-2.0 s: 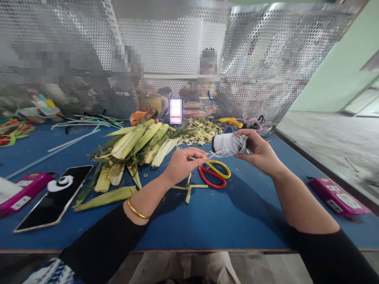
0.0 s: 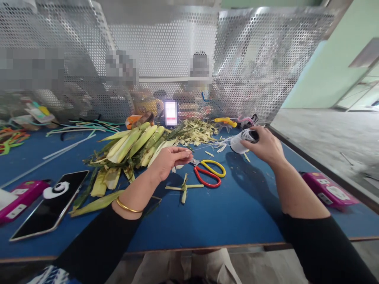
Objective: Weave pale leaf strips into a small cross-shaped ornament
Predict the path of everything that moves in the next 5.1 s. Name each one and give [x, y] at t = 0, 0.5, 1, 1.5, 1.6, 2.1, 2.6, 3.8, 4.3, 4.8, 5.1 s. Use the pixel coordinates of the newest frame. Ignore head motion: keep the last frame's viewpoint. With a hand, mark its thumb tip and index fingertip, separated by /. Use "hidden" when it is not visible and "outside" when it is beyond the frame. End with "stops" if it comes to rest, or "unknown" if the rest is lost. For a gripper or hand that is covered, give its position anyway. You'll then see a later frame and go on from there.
red and yellow scissors: [205, 170] [205, 170] [208, 169] [238, 165] [233, 159] [213, 172] [218, 161] [222, 163] [235, 164] stops
thin white thread piece: hidden hidden hidden hidden hidden hidden [194, 161] [198, 162] [200, 160] [199, 162] [206, 160]
left hand: [192, 153]/[190, 153] [178, 143]/[177, 143] [172, 141]/[172, 140] [165, 138]/[166, 137] [167, 139]/[167, 137] [180, 145]/[181, 145] [187, 152]/[186, 152] [191, 152]/[191, 150] [200, 156]/[197, 157] [199, 153]/[197, 160] [192, 186]/[184, 178]
right hand: [243, 140]/[247, 130] [239, 139]/[251, 129] [218, 176]/[210, 162] [235, 173]/[227, 165] [233, 169]/[222, 162] [217, 161]/[203, 174] [209, 158]/[207, 163] [220, 159]/[219, 163] [199, 158]/[201, 158] [200, 159]/[203, 163] [214, 150]/[217, 153]

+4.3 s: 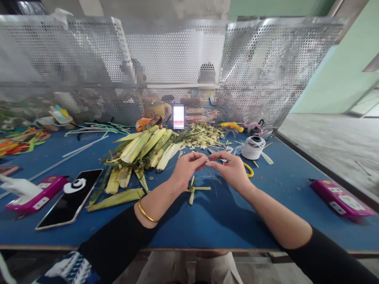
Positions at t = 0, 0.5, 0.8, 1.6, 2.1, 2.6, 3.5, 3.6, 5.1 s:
woven leaf cross: [192, 189] [192, 189] [192, 189] [212, 166] stops
thin white thread piece: [208, 163] [208, 165] [214, 163] [216, 169] [216, 171] [213, 171] [216, 174] stops
left hand: [209, 159]/[206, 160] [208, 156]/[206, 162] [200, 187]/[193, 180] [213, 167]/[210, 168] [217, 167]/[215, 161] [214, 163]/[212, 162] [217, 166]/[212, 166] [215, 164]/[211, 165] unknown
right hand: [208, 160]/[209, 160] [209, 161]/[212, 165] [223, 153]/[225, 157] [217, 162]/[220, 166] [216, 162]/[220, 166] [215, 163]/[218, 167] [213, 167]/[217, 169] [216, 167]/[213, 165] [215, 164]/[217, 158]

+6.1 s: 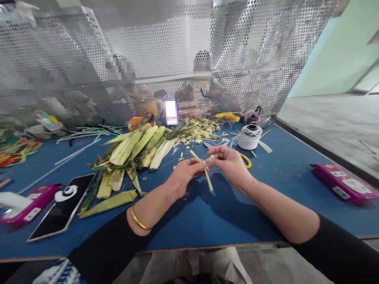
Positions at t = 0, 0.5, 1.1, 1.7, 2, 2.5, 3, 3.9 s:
woven leaf cross: [204, 165] [203, 166] [205, 169] [205, 170] [189, 155] [190, 155] [204, 164] [206, 167]
left hand: [210, 165]/[207, 165] [209, 166]/[207, 167] [210, 167]/[208, 170] [211, 169]/[208, 170] [194, 152]/[192, 154] [193, 153]/[194, 156] [209, 163]/[208, 164] [210, 166]/[207, 165]
right hand: [206, 159]/[209, 154] [209, 163]/[203, 166] [212, 162]/[208, 168] [210, 163]/[201, 166] [217, 158]/[212, 160] [218, 159]/[218, 161] [210, 158]/[214, 158] [210, 160]/[211, 159]

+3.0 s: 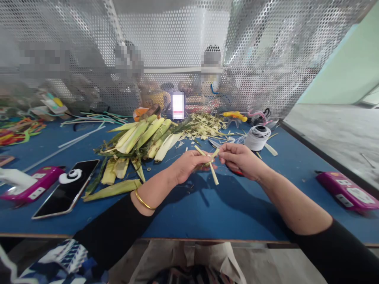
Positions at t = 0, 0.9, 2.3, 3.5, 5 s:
left hand: [216, 159]/[214, 160] [217, 162]/[213, 161] [207, 158]/[208, 160] [208, 155]/[208, 157] [220, 168]/[215, 166]
right hand: [217, 155]/[220, 155] [217, 157]/[217, 155] [221, 155]/[220, 160] [221, 152]/[220, 158] [213, 163]/[217, 165]

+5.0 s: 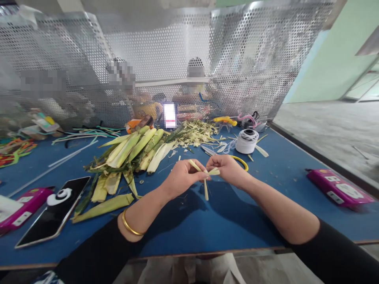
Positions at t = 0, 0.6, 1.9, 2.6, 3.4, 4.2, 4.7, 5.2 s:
woven leaf cross: [205, 174] [202, 177] [200, 167] [205, 174] [206, 178] [200, 185] [199, 187] [198, 189]
thin white thread piece: hidden [208, 183] [207, 178] hidden hidden [200, 179] stops
left hand: [211, 175]/[206, 174] [208, 178]/[205, 179] [202, 165]/[200, 167] [209, 173]/[206, 173] [202, 176]/[200, 179] [195, 179]/[199, 181] [195, 181]/[192, 184] [199, 176]/[195, 179]
right hand: [205, 170]/[209, 172] [207, 170]/[207, 175] [201, 166]/[210, 171] [202, 167]/[209, 170] [206, 167]/[209, 171] [205, 179]/[205, 182] [204, 182]/[204, 187] [204, 179]/[206, 186]

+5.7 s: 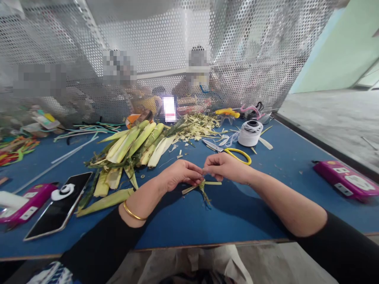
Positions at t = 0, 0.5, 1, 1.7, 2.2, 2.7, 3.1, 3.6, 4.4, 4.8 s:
woven leaf cross: [201, 184] [203, 185] [202, 184] [202, 180] [199, 180] [196, 177] [197, 175] [198, 174] [200, 172] [201, 170]
left hand: [205, 178]/[204, 175] [209, 174]/[204, 177] [209, 172]/[203, 174] [205, 175]/[202, 172] [199, 172]/[201, 171] [199, 169]/[202, 169] [202, 168]/[200, 166] [197, 168]/[200, 168] [199, 164]/[201, 166] [200, 164]/[201, 166]
right hand: [203, 171]/[208, 173] [208, 165]/[203, 161] [206, 173]/[207, 176] [208, 170]/[197, 160] [206, 175]/[197, 165] [203, 173]/[198, 164] [203, 173]/[199, 163] [204, 172]/[200, 165] [202, 166]/[202, 169] [203, 167]/[204, 168]

